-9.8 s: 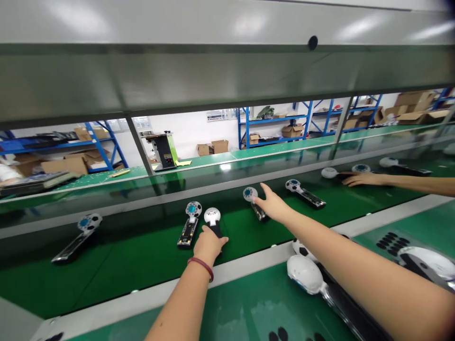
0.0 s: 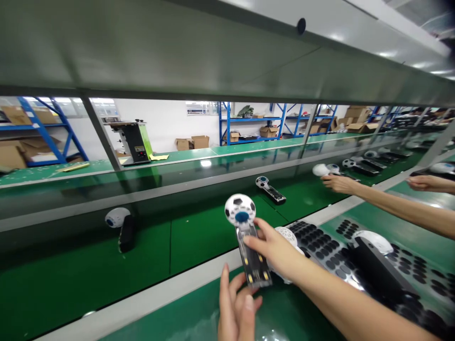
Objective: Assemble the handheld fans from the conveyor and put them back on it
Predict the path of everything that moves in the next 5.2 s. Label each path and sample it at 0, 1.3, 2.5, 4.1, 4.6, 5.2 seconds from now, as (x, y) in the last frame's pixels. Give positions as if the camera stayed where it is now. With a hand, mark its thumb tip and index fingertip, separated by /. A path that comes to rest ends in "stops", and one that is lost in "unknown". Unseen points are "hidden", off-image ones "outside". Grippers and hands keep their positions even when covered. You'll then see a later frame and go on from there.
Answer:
soccer-pattern handheld fan: (248, 239) (267, 197) stops
white handheld fan with blue hub: hidden (234, 320) (237, 320) (239, 201) stops
white handheld fan with blue hub: (122, 227) (122, 227) (122, 227) (209, 204) (241, 304) (233, 312)
left hand: (240, 289)/(224, 270) (222, 272)/(251, 300) (237, 276)/(242, 271) unknown
right hand: (243, 234)/(240, 222) outside (264, 333)/outside (221, 203)/(223, 198) (280, 319)/(269, 280) outside

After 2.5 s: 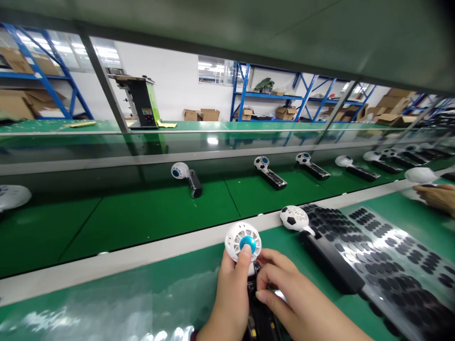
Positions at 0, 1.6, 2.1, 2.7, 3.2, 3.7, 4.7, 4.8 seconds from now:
white handheld fan with blue hub: (250, 279) (266, 164) stops
white handheld fan with blue hub: (188, 178) (214, 171) (241, 275) (230, 280) (238, 280) (238, 276) (239, 271) (239, 270)
right hand: (264, 292)/(261, 300) (230, 175)/(231, 171) (283, 283)/(273, 250) (281, 320)/(256, 315) (279, 288)/(281, 299) (256, 269)/(256, 281) stops

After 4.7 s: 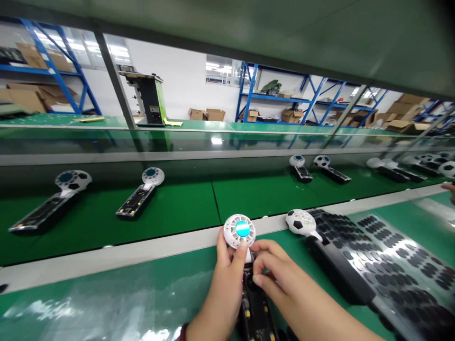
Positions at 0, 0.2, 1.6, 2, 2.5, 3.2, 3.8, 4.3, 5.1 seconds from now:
white handheld fan with blue hub: (248, 273) (248, 272) (247, 263) (250, 256) (267, 167) stops
white handheld fan with blue hub: (141, 192) (141, 192) (141, 192) (141, 192) (198, 184) (238, 260) (242, 259) (270, 268) (264, 256)
left hand: (241, 237)/(228, 226) (241, 237)/(228, 226) (240, 237)/(225, 228) (227, 237)/(227, 228) (216, 234)/(227, 230) (223, 235)/(238, 244) (220, 235)/(239, 241) (236, 242)/(233, 231) (230, 241)/(228, 233)
right hand: (260, 274)/(262, 284) (259, 275)/(260, 285) (257, 280)/(249, 266) (252, 271)/(248, 244) (197, 207)/(201, 191) (265, 318)/(252, 305) (264, 334)/(261, 335) (254, 256)/(257, 267) (255, 263)/(258, 270)

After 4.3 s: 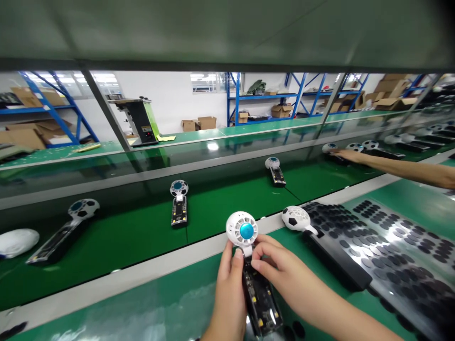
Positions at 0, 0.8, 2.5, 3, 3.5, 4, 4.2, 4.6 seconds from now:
white handheld fan with blue hub: (252, 271) (249, 260) (310, 160) stops
soccer-pattern handheld fan: (179, 203) (179, 203) (227, 259) (226, 261) (231, 260) (245, 264) stops
left hand: (236, 248)/(234, 237) (232, 248)/(230, 240) (229, 242)/(227, 236) (223, 245)/(232, 246) (224, 245)/(228, 240) (233, 248)/(236, 238) stops
right hand: (254, 260)/(257, 270) (256, 266)/(259, 273) (264, 296)/(250, 263) (270, 323)/(251, 317) (271, 300)/(276, 310) (256, 263)/(260, 273) stops

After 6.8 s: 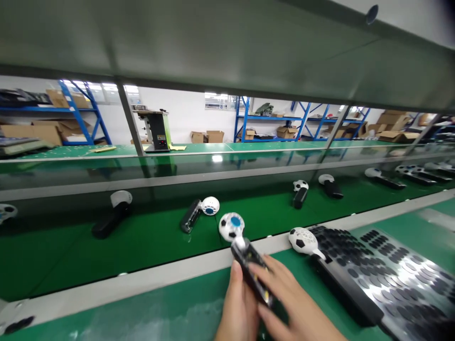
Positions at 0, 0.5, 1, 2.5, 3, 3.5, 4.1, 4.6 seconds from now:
soccer-pattern handheld fan: (246, 258) (261, 277) (261, 275) (265, 265) (231, 199) stops
white handheld fan with blue hub: (199, 212) (199, 212) (199, 212) (199, 212) (199, 212) (265, 199) (292, 274) (254, 257)
left hand: (235, 259)/(243, 250) (246, 261)/(253, 265) (247, 261)/(252, 261) (240, 265)/(248, 256) unknown

